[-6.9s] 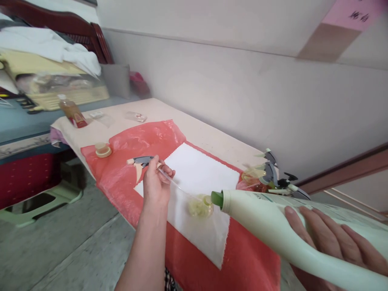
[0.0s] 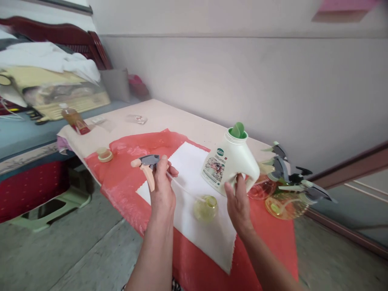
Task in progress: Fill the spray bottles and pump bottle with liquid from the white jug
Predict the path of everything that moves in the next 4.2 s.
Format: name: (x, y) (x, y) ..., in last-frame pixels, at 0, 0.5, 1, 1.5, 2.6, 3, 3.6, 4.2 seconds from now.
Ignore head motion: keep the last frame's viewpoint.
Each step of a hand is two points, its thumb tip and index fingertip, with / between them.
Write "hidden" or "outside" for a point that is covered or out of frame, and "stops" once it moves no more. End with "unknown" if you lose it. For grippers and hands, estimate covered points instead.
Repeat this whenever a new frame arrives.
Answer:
grey and peach trigger spray head: (149, 163) (175, 171) (182, 186) (203, 178) (210, 179) (195, 177) (200, 176) (203, 177)
translucent yellow spray bottle body: (206, 209) (208, 208) (210, 208) (234, 207) (234, 220) (221, 206) (213, 208) (214, 208)
left hand: (164, 156)/(166, 163) (191, 162)/(192, 173) (200, 169)/(197, 177) (227, 175)/(224, 179) (233, 181)/(231, 190) (215, 173)/(211, 181) (219, 175)/(215, 182) (224, 178)/(218, 183)
right hand: (227, 184)/(235, 174) (205, 222)/(214, 194) (209, 221)/(215, 196) (229, 219)/(243, 194) (249, 222)/(238, 203) (240, 227)/(237, 199) (238, 201)/(214, 204) (239, 204)/(213, 212)

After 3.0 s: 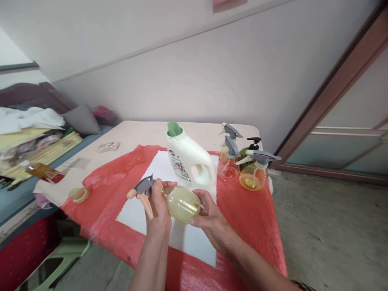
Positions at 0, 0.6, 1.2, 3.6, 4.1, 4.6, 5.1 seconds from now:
grey and peach trigger spray head: (143, 189) (147, 187) (151, 186) (235, 177) stops
translucent yellow spray bottle body: (183, 205) (185, 208) (187, 208) (231, 192) stops
left hand: (161, 178)/(163, 186) (163, 179)/(167, 186) (168, 180)/(171, 185) (207, 202)/(205, 196) (177, 184)/(172, 177) (161, 181)/(158, 177) (129, 182)/(126, 180)
right hand: (191, 220)/(194, 192) (200, 193)/(181, 205) (202, 196)/(181, 213) (253, 188)/(254, 177) (214, 203)/(214, 192) (207, 201)/(204, 198) (209, 194)/(213, 175)

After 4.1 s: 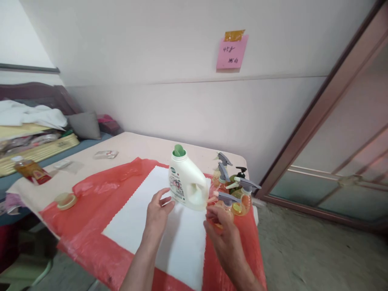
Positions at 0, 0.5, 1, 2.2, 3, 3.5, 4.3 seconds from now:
left hand: (175, 198)/(171, 191) (161, 194)/(157, 190) (133, 191)/(129, 189) (123, 191)/(125, 193) (159, 192)/(159, 194) (196, 213)/(196, 219) (183, 214)/(162, 185)
right hand: (206, 219)/(207, 210) (200, 218)/(197, 215) (203, 211)/(207, 195) (191, 193)/(193, 174) (247, 205)/(245, 200) (201, 230)/(196, 230) (223, 216)/(239, 190)

